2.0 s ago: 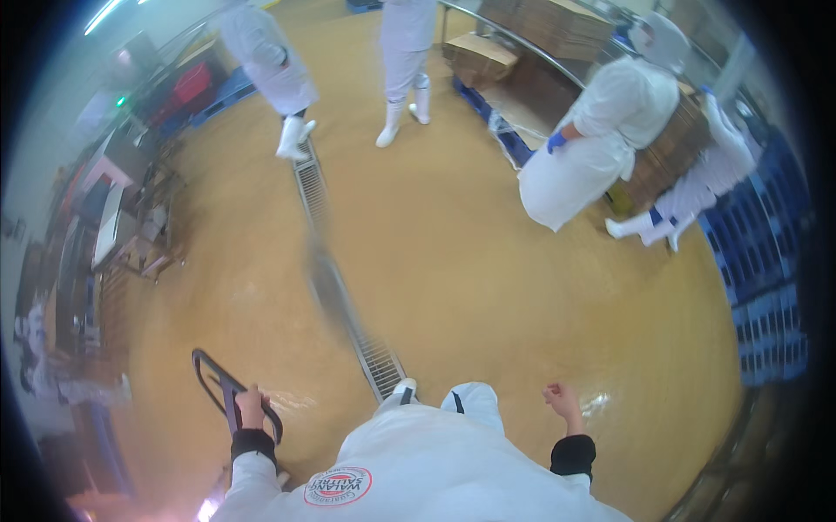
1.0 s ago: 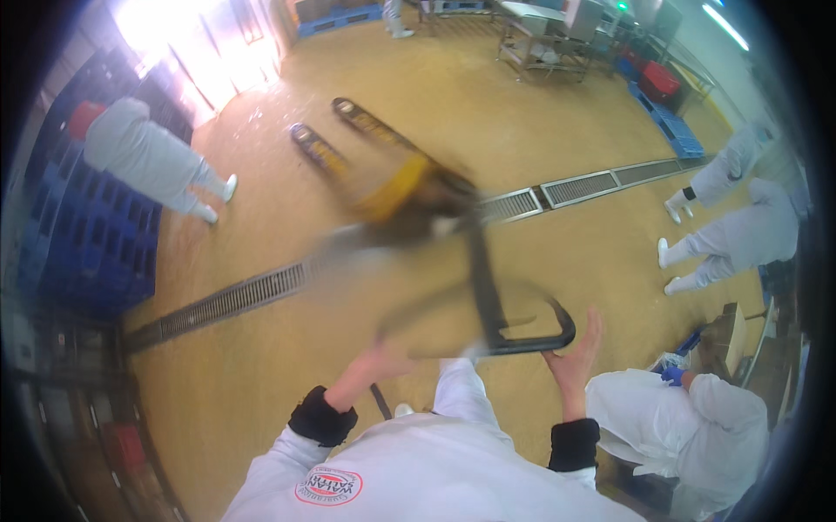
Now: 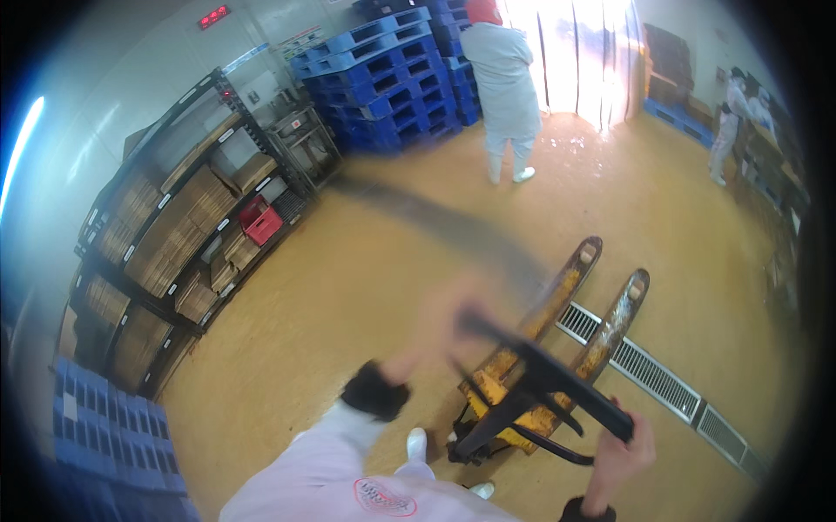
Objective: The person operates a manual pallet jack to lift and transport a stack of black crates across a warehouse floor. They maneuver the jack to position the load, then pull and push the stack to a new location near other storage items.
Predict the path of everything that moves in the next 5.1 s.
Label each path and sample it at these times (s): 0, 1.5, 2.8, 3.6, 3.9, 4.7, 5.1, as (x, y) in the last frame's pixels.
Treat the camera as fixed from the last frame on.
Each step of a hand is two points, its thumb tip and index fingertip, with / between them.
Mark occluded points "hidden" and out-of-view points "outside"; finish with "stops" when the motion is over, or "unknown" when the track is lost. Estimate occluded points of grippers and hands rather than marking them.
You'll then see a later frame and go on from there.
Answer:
yellow manual pallet jack: (516, 398) (488, 223) (620, 162) (710, 176) (734, 196) (794, 256) hidden
left hand: (474, 297)/(466, 299) (423, 125)/(419, 130) (617, 86)/(621, 88) (738, 148)/(737, 148) (769, 175)/(768, 176) unknown
right hand: (616, 406)/(625, 419) (522, 128)/(529, 135) (658, 116)/(658, 115) (740, 169)/(741, 167) (772, 201)/(774, 199) unknown

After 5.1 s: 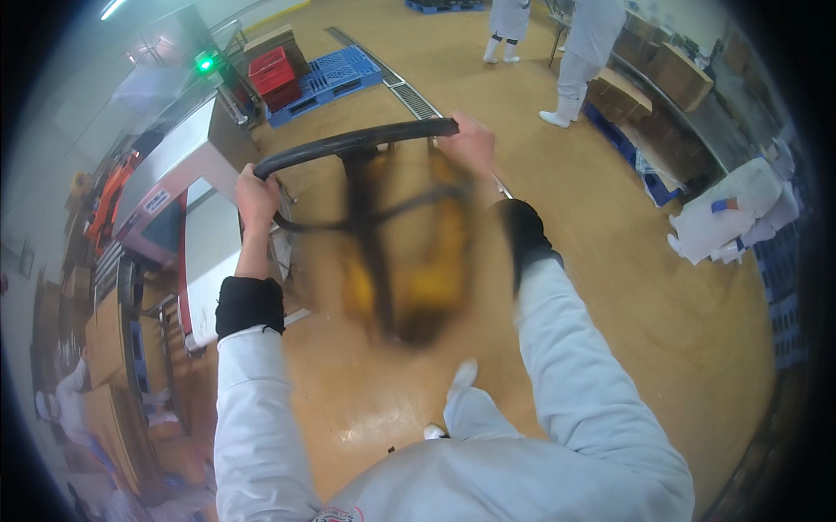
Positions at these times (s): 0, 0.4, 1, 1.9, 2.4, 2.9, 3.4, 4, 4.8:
yellow manual pallet jack: (396, 261) (392, 162) (385, 82) (453, 67) (450, 40) (463, 32) (455, 23) (414, 5) outside
left hand: (269, 172)/(263, 176) (299, 97)/(298, 99) (348, 39)/(346, 40) (462, 18)/(461, 19) (467, 15)/(466, 16) (478, 9)/(478, 10) outside outside outside
right hand: (437, 122)/(447, 124) (425, 72)/(430, 70) (441, 27)/(446, 26) (461, 46)/(480, 34) (431, 138)/(438, 159) (486, 92)/(499, 103) (481, 52)/(491, 60) (470, 30)/(478, 32) outside

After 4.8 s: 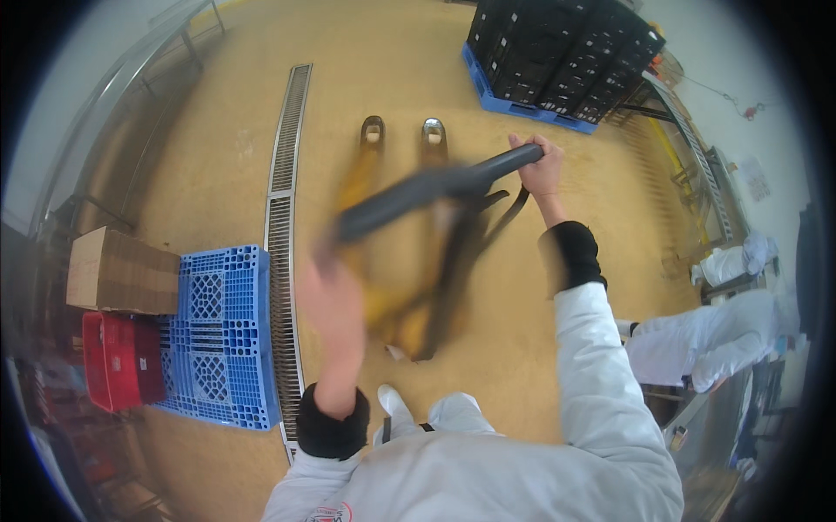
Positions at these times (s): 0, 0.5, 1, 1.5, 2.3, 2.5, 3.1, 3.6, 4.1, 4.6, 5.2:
yellow manual pallet jack: (408, 287) (422, 123) (329, 68) (296, 29) outside outside outside outside outside outside outside
stack of black crates on a blue pallet: (555, 59) (555, 59) (555, 59) (555, 59) (555, 59) (555, 59) (555, 59) (555, 59) outside outside outside
left hand: (339, 258)/(334, 261) (274, 119)/(272, 119) (234, 39)/(232, 44) (237, 6)/(239, 6) outside outside outside outside outside outside outside
right hand: (510, 137)/(525, 154) (408, 52)/(418, 58) (333, 4)/(340, 7) outside outside outside outside outside outside outside outside

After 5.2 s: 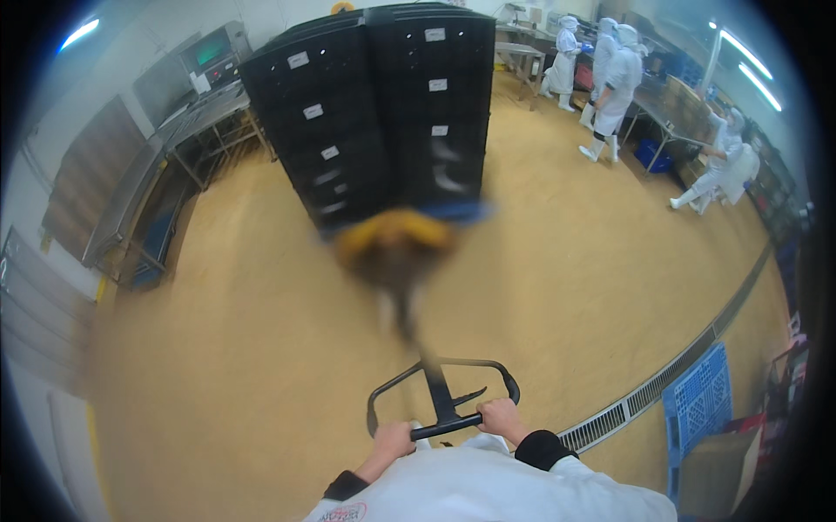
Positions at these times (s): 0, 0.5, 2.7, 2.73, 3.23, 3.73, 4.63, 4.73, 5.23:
yellow manual pallet jack: (396, 261) (590, 272) (492, 230) (477, 228) (381, 306) (374, 335) (457, 232) (507, 217) (649, 201)
stack of black crates on a blue pallet: (381, 115) (587, 151) (487, 130) (469, 129) (346, 189) (342, 190) (444, 134) (495, 115) (643, 123)
left hand: (410, 441)/(408, 435) (533, 353)/(525, 352) (469, 337)/(457, 335) (481, 360)/(468, 361) (415, 338)/(405, 333) (429, 474)/(427, 472) (479, 348)/(452, 355) (489, 282)/(466, 305) (651, 229)/(648, 250)
right hand: (481, 423)/(486, 417) (602, 315)/(607, 303) (542, 299)/(548, 292) (542, 318)/(550, 314) (486, 290)/(490, 284) (493, 444)/(501, 430) (523, 326)/(537, 309) (543, 266)/(554, 255) (664, 231)/(658, 227)

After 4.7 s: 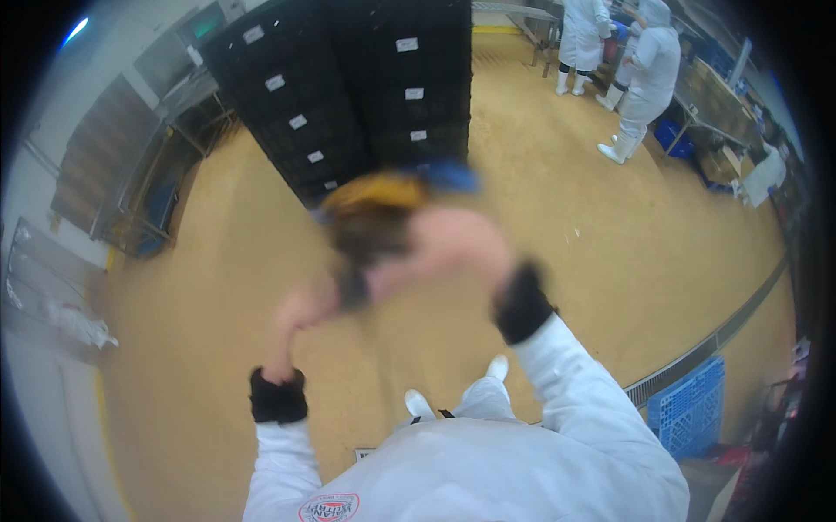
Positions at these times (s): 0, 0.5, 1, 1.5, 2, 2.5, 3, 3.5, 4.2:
yellow manual pallet jack: (371, 219) (636, 193) (670, 189) (704, 197) (691, 130) (707, 134) (726, 163) (723, 157) (760, 253)
stack of black crates on a blue pallet: (355, 91) (637, 95) (665, 105) (701, 130) (672, 68) (691, 75) (715, 98) (715, 80) (769, 185)
left hand: (345, 296)/(327, 316) (622, 234)/(612, 262) (680, 253)/(677, 271) (717, 249)/(713, 262) (721, 180)/(722, 189) (725, 165)/(724, 175) (736, 186)/(735, 196) (740, 213)/(737, 225) (757, 314)/(752, 325)
right hand: (392, 291)/(433, 270) (646, 236)/(638, 229) (694, 243)/(688, 240) (715, 235)/(712, 233) (720, 168)/(718, 170) (716, 156)/(713, 155) (725, 171)/(722, 170) (735, 199)/(732, 196) (766, 285)/(764, 282)

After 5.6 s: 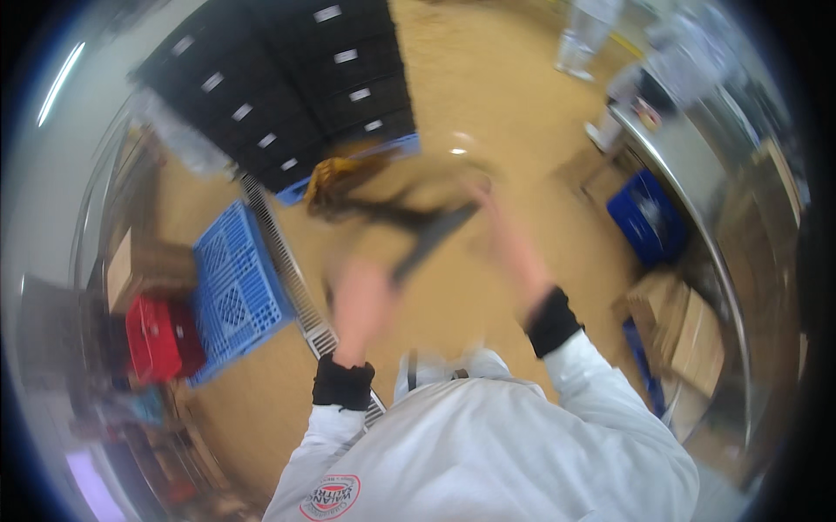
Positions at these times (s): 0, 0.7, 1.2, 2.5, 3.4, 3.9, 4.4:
yellow manual pallet jack: (350, 189) (437, 265) (480, 318) (594, 456) outside outside outside
stack of black crates on a blue pallet: (287, 85) (449, 123) (529, 223) (635, 423) outside hidden hidden
left hand: (382, 290)/(378, 288) (535, 253)/(527, 256) (535, 291)/(524, 292) (583, 501)/(572, 497) outside outside outside
right hand: (463, 249)/(467, 213) (472, 517)/(472, 521) outside (655, 504)/(669, 490) outside outside outside

